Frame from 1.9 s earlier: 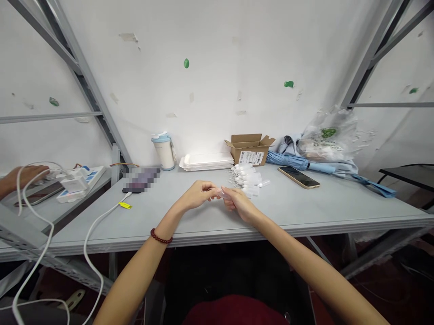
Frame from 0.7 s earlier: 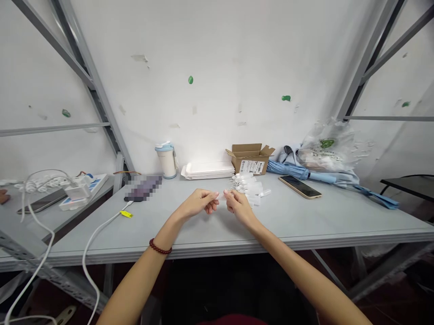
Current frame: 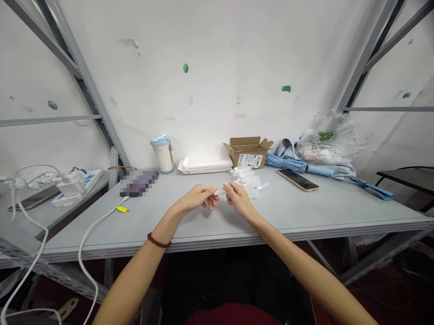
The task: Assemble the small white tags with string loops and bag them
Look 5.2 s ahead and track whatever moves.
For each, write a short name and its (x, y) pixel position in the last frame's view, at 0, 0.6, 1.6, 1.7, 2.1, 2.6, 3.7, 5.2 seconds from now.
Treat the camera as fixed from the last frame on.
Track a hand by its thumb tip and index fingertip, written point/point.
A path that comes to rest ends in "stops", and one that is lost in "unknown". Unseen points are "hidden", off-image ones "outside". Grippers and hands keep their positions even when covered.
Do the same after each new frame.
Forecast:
small white tag in clear sleeve: (220, 191) (219, 193) (219, 192) (219, 192) (221, 183) (224, 180) (221, 184) (220, 189)
left hand: (221, 187)/(217, 202) (221, 188)/(215, 200) (220, 187)/(216, 198) (221, 188)/(217, 198) (214, 177)/(216, 186) (215, 182)/(215, 190) (215, 181)/(215, 191) (219, 190)/(215, 195)

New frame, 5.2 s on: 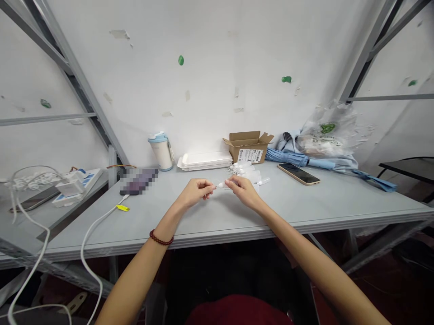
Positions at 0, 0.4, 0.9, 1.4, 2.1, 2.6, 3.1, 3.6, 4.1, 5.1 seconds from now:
small white tag in clear sleeve: (220, 185) (218, 180) (184, 157) (208, 175) stops
small white tag in clear sleeve: hidden hidden hidden (246, 172) (219, 184) (223, 180) (222, 179) (221, 179) (222, 179) (219, 183)
left hand: (218, 186)/(214, 191) (214, 181)/(210, 187) (179, 166)/(179, 167) (200, 194)/(198, 191) (212, 186)/(212, 191) (214, 184)/(211, 192) (215, 180)/(214, 185) (214, 180)/(213, 187) (215, 180)/(214, 187) (215, 185)/(213, 192)
right hand: (225, 180)/(226, 187) (228, 178)/(227, 180) (248, 175)/(245, 170) (253, 177)/(246, 174) (229, 181)/(224, 181) (234, 175)/(229, 179) (233, 173)/(227, 177) (231, 173)/(226, 178) (231, 173)/(227, 178) (228, 180)/(225, 185)

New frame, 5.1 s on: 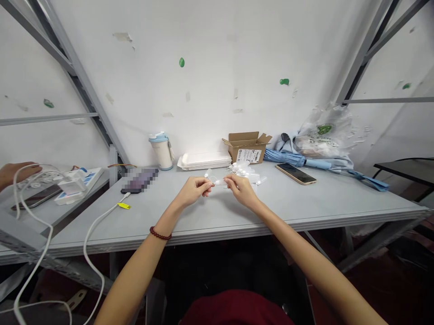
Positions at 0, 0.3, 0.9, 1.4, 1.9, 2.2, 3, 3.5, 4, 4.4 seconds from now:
small white tag in clear sleeve: (218, 182) (218, 183) (218, 182) (209, 188) (194, 178) (198, 176) stops
small white tag in clear sleeve: hidden hidden hidden hidden hidden hidden hidden (223, 193) (219, 196) (219, 202)
left hand: (214, 184)/(212, 191) (213, 184)/(213, 191) (214, 181)/(213, 190) (207, 186)/(205, 192) (191, 178)/(192, 184) (195, 185)/(196, 191) (199, 186)/(198, 193) (210, 190)/(210, 194) (217, 201)/(218, 204) (222, 208)/(220, 203)
right hand: (227, 179)/(224, 184) (226, 180)/(222, 184) (227, 177)/(225, 184) (230, 174)/(231, 178) (232, 175)/(232, 181) (233, 177)/(232, 181) (237, 190)/(232, 191) (228, 194)/(225, 195) (227, 203)/(221, 196) (228, 202)/(221, 198)

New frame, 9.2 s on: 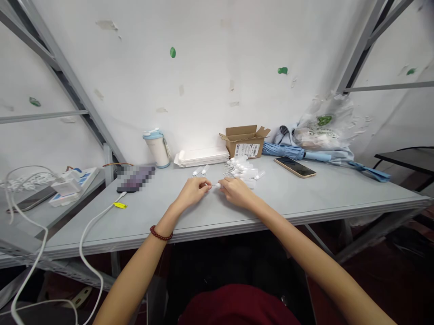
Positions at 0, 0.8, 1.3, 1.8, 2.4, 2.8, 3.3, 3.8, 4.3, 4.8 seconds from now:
small white tag in clear sleeve: (216, 185) (216, 185) (215, 186) (214, 189) (218, 184) (216, 185) (216, 186) (216, 186) (214, 185) (197, 179)
left hand: (211, 186)/(212, 189) (211, 185)/(212, 189) (210, 186)/(212, 189) (210, 190)/(212, 195) (214, 188)/(213, 187) (213, 182)/(211, 189) (214, 185)/(211, 190) (214, 180)/(211, 189) (212, 185)/(207, 191) (192, 174)/(192, 183)
right hand: (222, 189)/(219, 186) (222, 189)/(220, 187) (221, 188)/(219, 186) (220, 193)/(218, 194) (221, 188)/(217, 185) (218, 190)/(215, 190) (218, 190)/(217, 192) (217, 191)/(217, 192) (219, 189)/(216, 183) (250, 172)/(244, 170)

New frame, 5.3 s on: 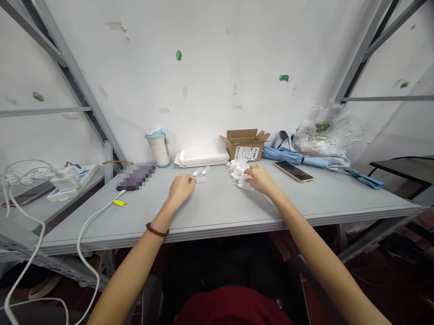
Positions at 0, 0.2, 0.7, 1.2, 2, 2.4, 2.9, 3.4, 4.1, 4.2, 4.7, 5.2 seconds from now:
small white tag in clear sleeve: hidden (244, 175) (238, 172) (216, 181) (216, 183) (215, 184) (215, 185) (214, 188) (214, 189) (214, 188) (215, 185) (214, 189)
left hand: (195, 180)/(194, 189) (195, 180)/(194, 189) (200, 180)/(201, 184) (210, 181)/(210, 183) (212, 182)/(210, 181) (211, 181)/(210, 181) (211, 183)/(209, 181) (210, 187)/(210, 180) (211, 188)/(209, 182) (211, 186)/(209, 182) (214, 187)/(210, 191) (212, 189)/(210, 193)
right hand: (247, 179)/(244, 175) (247, 177)/(243, 174) (240, 174)/(237, 173) (221, 182)/(217, 184) (220, 184)/(216, 185) (221, 184)/(215, 185) (220, 185)/(216, 186) (220, 187)/(215, 184) (219, 188)/(214, 184) (219, 187)/(215, 184) (219, 186)/(215, 181) (219, 188)/(212, 179)

